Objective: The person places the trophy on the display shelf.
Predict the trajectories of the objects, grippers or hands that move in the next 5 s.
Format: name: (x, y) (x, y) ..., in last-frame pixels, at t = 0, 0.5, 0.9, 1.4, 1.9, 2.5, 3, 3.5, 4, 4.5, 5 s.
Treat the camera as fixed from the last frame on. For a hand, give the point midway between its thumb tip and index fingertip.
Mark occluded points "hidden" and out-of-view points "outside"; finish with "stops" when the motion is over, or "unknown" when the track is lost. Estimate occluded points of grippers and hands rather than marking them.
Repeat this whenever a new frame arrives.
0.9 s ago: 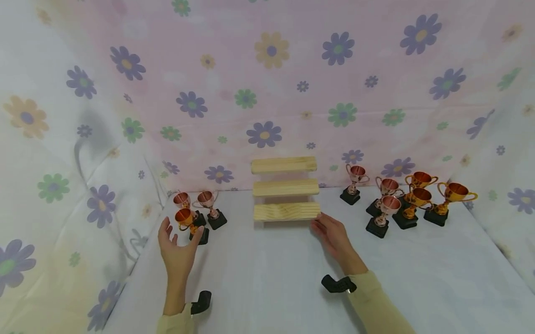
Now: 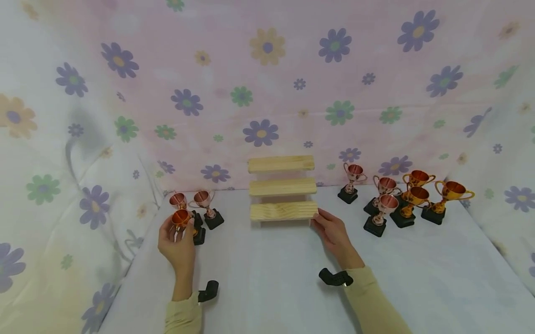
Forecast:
small gold trophy with black base: (188, 227) (195, 233) (219, 237) (261, 204) (282, 157) (299, 145) (303, 143) stops
left hand: (177, 217) (182, 222) (210, 225) (253, 194) (274, 143) (293, 131) (298, 128) (301, 128) (300, 128) (288, 140) (247, 193)

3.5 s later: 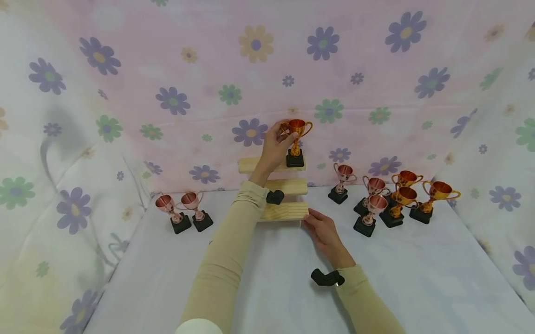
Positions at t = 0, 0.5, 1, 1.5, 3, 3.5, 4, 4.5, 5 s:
small rose-gold trophy with black base: (196, 212) (196, 212) (196, 212) (196, 212) (196, 211) (196, 211) (204, 215) (211, 214) (229, 186)
left hand: (290, 128) (290, 128) (278, 140) (235, 195) (186, 195) (187, 201) (196, 204) (201, 202) (218, 175)

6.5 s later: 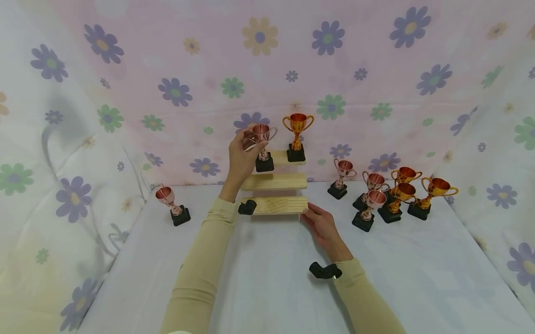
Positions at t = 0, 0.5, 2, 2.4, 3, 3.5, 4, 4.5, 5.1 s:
small rose-gold trophy with black base: (262, 148) (267, 144) (274, 139) stops
small rose-gold trophy with black base: (173, 206) (173, 206) (173, 206) (173, 206) (173, 206) (173, 206) (168, 207) (181, 204) (204, 203)
left hand: (257, 137) (262, 132) (252, 143) (233, 199) (183, 235) (168, 210) (166, 193) (178, 193) (201, 193)

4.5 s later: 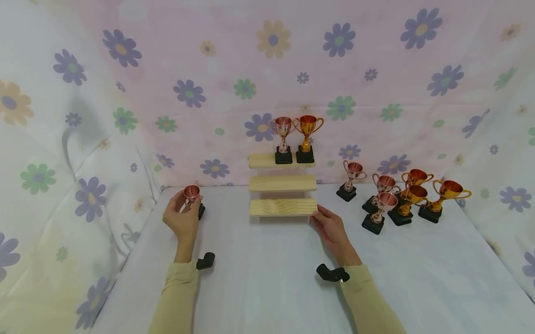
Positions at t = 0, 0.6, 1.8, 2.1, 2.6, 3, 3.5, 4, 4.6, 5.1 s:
small rose-gold trophy with black base: (195, 202) (217, 201) (253, 164) (251, 153) (257, 145) (261, 143) stops
left hand: (189, 193) (212, 193) (242, 153) (241, 141) (248, 130) (251, 127) (250, 126) (237, 133) (232, 185) (247, 208)
right hand: (310, 208) (310, 208) (310, 207) (310, 208) (310, 208) (310, 207) (310, 208) (310, 208) (321, 224) (386, 233)

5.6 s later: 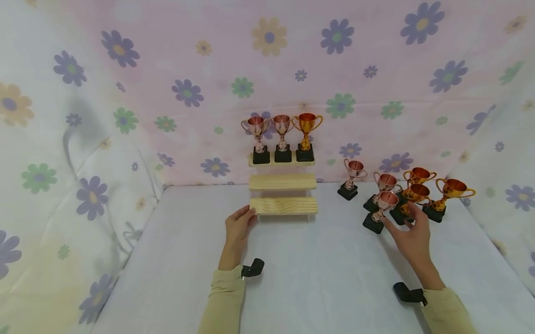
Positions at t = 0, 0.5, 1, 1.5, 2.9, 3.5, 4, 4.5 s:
small rose-gold trophy with black base: (380, 212) (380, 212) (377, 211) (375, 208) (324, 188) (301, 176) (280, 172) (264, 171)
right hand: (391, 211) (381, 202) (371, 200) (370, 196) (323, 182) (296, 165) (273, 160) (256, 159)

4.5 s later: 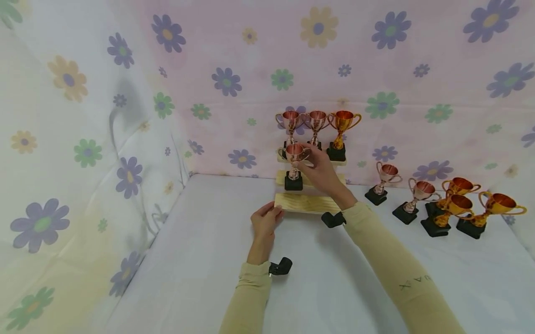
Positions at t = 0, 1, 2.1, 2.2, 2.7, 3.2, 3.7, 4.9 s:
right hand: (289, 154) (283, 150) (283, 148) (284, 150) (312, 176) (403, 200) (440, 208) (406, 186)

